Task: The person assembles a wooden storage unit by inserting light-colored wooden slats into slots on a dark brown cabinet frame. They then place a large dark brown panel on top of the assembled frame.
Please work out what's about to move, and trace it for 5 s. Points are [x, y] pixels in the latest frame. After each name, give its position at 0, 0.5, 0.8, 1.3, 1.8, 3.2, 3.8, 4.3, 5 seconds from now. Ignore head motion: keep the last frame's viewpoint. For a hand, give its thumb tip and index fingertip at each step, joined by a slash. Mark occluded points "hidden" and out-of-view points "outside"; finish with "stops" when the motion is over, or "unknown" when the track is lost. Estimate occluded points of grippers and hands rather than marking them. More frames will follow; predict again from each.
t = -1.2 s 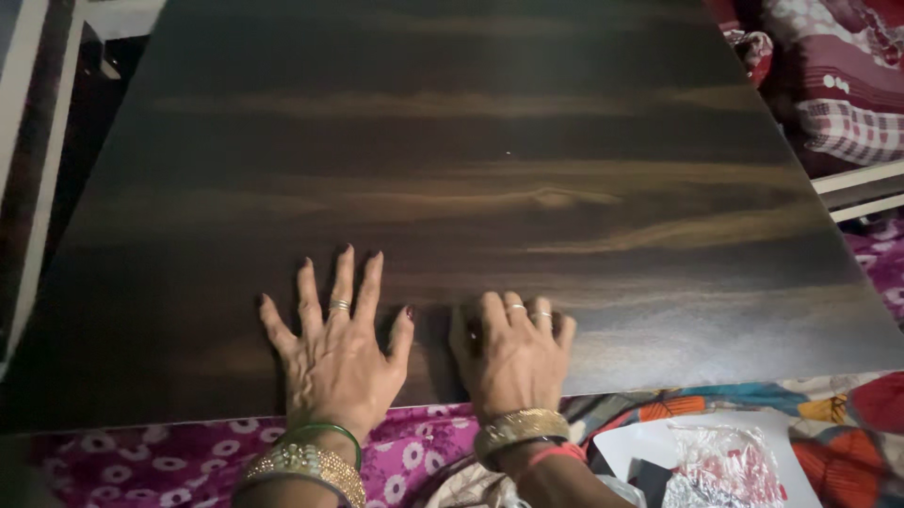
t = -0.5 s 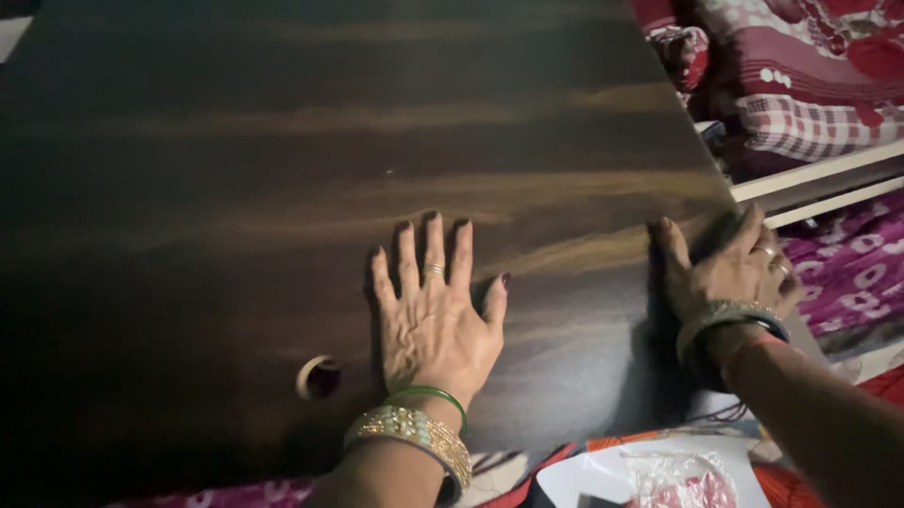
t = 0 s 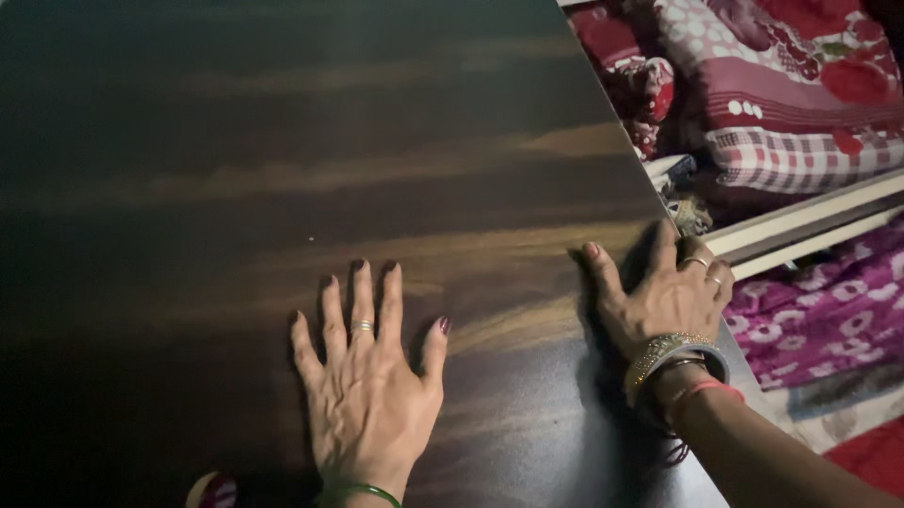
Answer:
large dark brown wooden panel: [247, 233] [253, 201] [240, 188] [225, 194] [245, 175] [180, 151] [191, 157] [116, 166] [84, 201]
left hand: [439, 323]/[386, 258] [428, 264]/[374, 217] [418, 243]/[363, 199] [413, 241]/[356, 197] [407, 212]/[352, 177] [316, 252]/[279, 201] [301, 253]/[266, 206] [209, 286]/[178, 242] [138, 354]/[175, 315]
right hand: [592, 249]/[674, 222] [549, 175]/[628, 147] [533, 151]/[598, 124] [553, 208]/[612, 165] [562, 187]/[612, 154] [322, 258]/[336, 216] [313, 261]/[334, 216] [244, 309]/[246, 288] [169, 358]/[190, 325]

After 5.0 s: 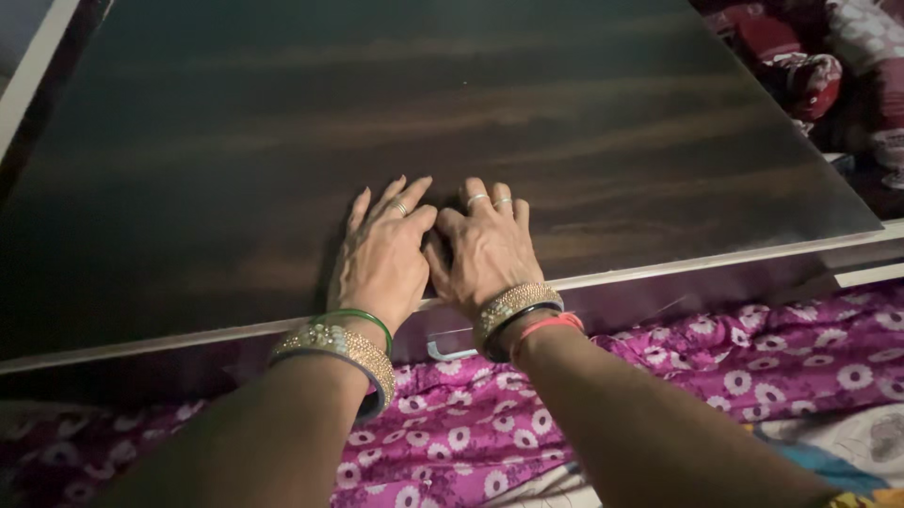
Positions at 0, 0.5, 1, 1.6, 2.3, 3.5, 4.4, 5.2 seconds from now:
large dark brown wooden panel: [403, 96] [372, 118] [368, 125] [383, 160] [382, 121] [376, 99] [360, 138] [359, 117]
left hand: [409, 237]/[434, 212] [370, 288]/[388, 276] [365, 291]/[397, 265] [382, 360]/[407, 328] [421, 231]/[358, 175] [391, 218]/[364, 173] [362, 292]/[323, 246] [239, 278]/[183, 226]
right hand: [432, 245]/[446, 222] [387, 288]/[411, 286] [390, 290]/[415, 287] [405, 373]/[418, 347] [496, 223]/[558, 148] [420, 256]/[413, 229] [377, 308]/[410, 296] [359, 288]/[391, 212]

